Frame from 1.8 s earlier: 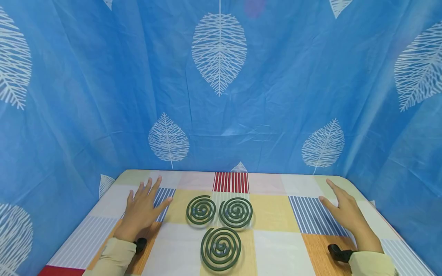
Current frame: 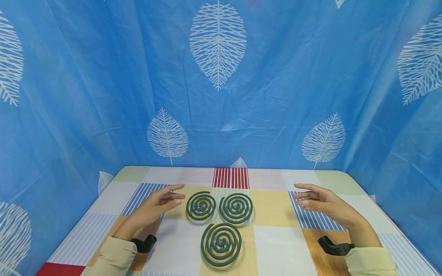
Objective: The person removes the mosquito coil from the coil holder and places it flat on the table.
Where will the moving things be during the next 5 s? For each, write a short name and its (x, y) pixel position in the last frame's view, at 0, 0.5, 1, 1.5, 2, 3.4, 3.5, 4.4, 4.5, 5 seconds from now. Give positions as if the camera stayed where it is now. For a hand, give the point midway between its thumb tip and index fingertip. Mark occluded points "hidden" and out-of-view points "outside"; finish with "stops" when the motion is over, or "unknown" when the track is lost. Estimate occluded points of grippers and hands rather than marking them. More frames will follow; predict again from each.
left hand: (183, 194) (190, 198) (197, 206) (201, 216) (204, 227) (207, 238) (208, 238) (208, 236) (208, 236) (209, 230)
right hand: (302, 195) (290, 195) (278, 200) (270, 206) (260, 214) (238, 237) (238, 237) (236, 238) (236, 237) (239, 231)

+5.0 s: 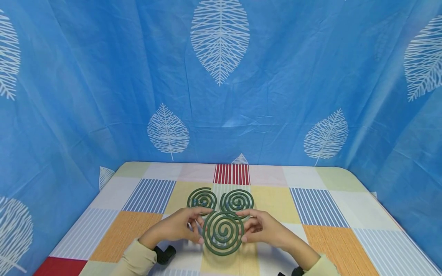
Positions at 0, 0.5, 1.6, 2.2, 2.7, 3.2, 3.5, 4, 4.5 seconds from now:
green spiral mosquito coil: (223, 233) (225, 226) (240, 220) (251, 216) (262, 209) (271, 205) (276, 204) (285, 204) (290, 202)
left hand: (210, 227) (211, 219) (225, 215) (236, 211) (247, 205) (256, 199) (262, 199) (272, 201) (278, 199)
right hand: (240, 228) (242, 221) (256, 213) (266, 209) (275, 203) (285, 199) (292, 199) (302, 200) (306, 200)

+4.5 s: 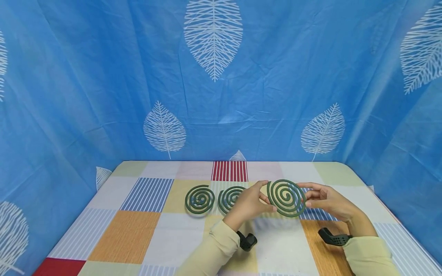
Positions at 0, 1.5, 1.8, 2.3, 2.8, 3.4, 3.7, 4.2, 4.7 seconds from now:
left hand: (275, 195) (276, 203) (276, 205) (277, 206) (276, 208) (277, 208) (278, 205) (283, 204) (284, 201)

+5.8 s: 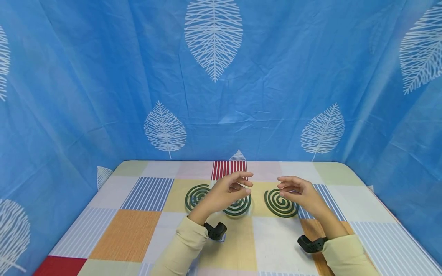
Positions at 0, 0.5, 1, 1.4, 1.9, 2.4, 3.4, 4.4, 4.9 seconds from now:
green spiral mosquito coil: (235, 200) (235, 200) (235, 200) (235, 200) (235, 200) (235, 200) (235, 199) (235, 194) (238, 188)
left hand: (254, 184) (240, 186) (228, 186) (223, 186) (221, 188) (218, 190) (222, 198) (222, 194) (225, 185)
right hand: (280, 188) (270, 192) (262, 195) (256, 195) (252, 197) (251, 200) (251, 200) (252, 193) (253, 189)

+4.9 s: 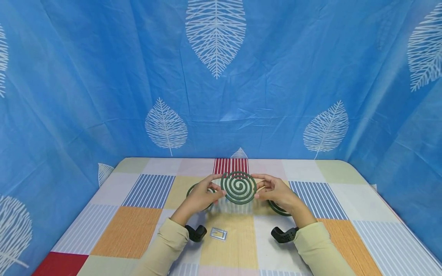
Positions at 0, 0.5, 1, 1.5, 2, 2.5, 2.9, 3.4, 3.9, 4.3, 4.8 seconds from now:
green spiral mosquito coil: (239, 187) (240, 185) (243, 185) (249, 191) (256, 193) (267, 196) (276, 198) (287, 200) (295, 201) (300, 201) (306, 201)
left hand: (226, 184) (228, 181) (230, 181) (237, 186) (244, 189) (254, 192) (262, 194) (273, 197) (281, 197) (286, 197) (293, 199)
right hand: (255, 187) (256, 184) (259, 185) (264, 190) (272, 192) (284, 194) (293, 196) (304, 198) (312, 199) (317, 201) (324, 201)

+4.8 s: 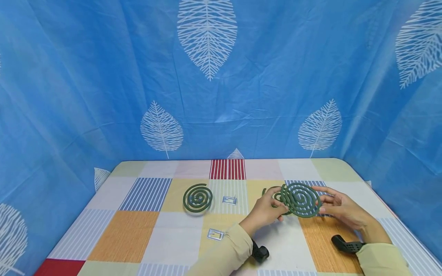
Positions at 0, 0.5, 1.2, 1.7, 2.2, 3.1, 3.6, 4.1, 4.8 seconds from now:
green spiral mosquito coil: (300, 199) (308, 200) (315, 200) stops
left hand: (288, 198) (295, 201) (303, 202) (304, 202) (305, 201) (311, 207) (312, 205) (305, 199) (287, 192)
right hand: (318, 199) (328, 200) (335, 201) (334, 202) (335, 202) (338, 200) (331, 192) (327, 186) (315, 184)

